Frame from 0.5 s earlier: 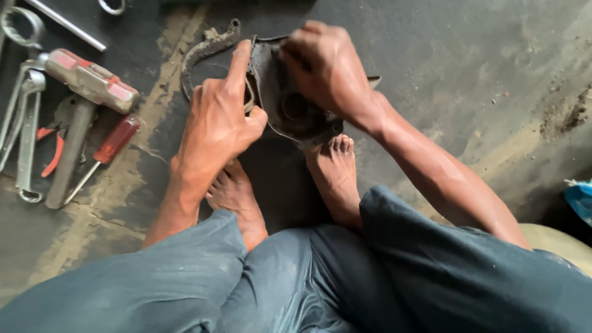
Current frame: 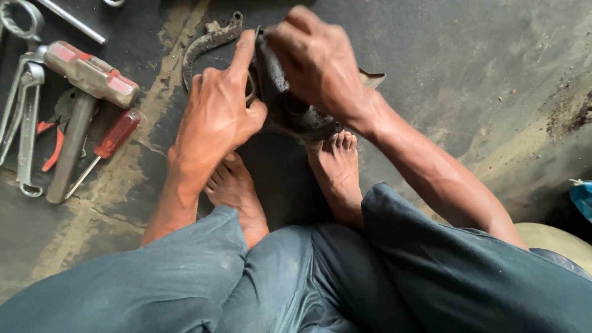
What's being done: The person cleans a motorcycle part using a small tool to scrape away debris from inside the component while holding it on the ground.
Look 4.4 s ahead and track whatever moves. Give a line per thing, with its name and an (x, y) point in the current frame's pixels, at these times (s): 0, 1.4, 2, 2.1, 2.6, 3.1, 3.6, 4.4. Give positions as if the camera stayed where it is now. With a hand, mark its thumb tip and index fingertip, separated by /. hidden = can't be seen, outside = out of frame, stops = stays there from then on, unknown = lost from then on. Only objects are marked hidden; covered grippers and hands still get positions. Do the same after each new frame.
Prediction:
small scraping tool: hidden (304, 72) (311, 62) (299, 73) (302, 73) (291, 80) (297, 74) (308, 65)
left hand: (252, 102)/(244, 25) (252, 108)/(245, 39) (252, 110)/(246, 41) (253, 108)/(246, 39) (251, 104)/(243, 35) stops
right hand: (273, 48)/(272, 37) (292, 72)/(293, 64) (297, 64)/(300, 56) (296, 69)/(300, 64) (293, 72)/(294, 65) (295, 75)/(300, 68) (294, 75)/(298, 71) (301, 69)/(298, 61)

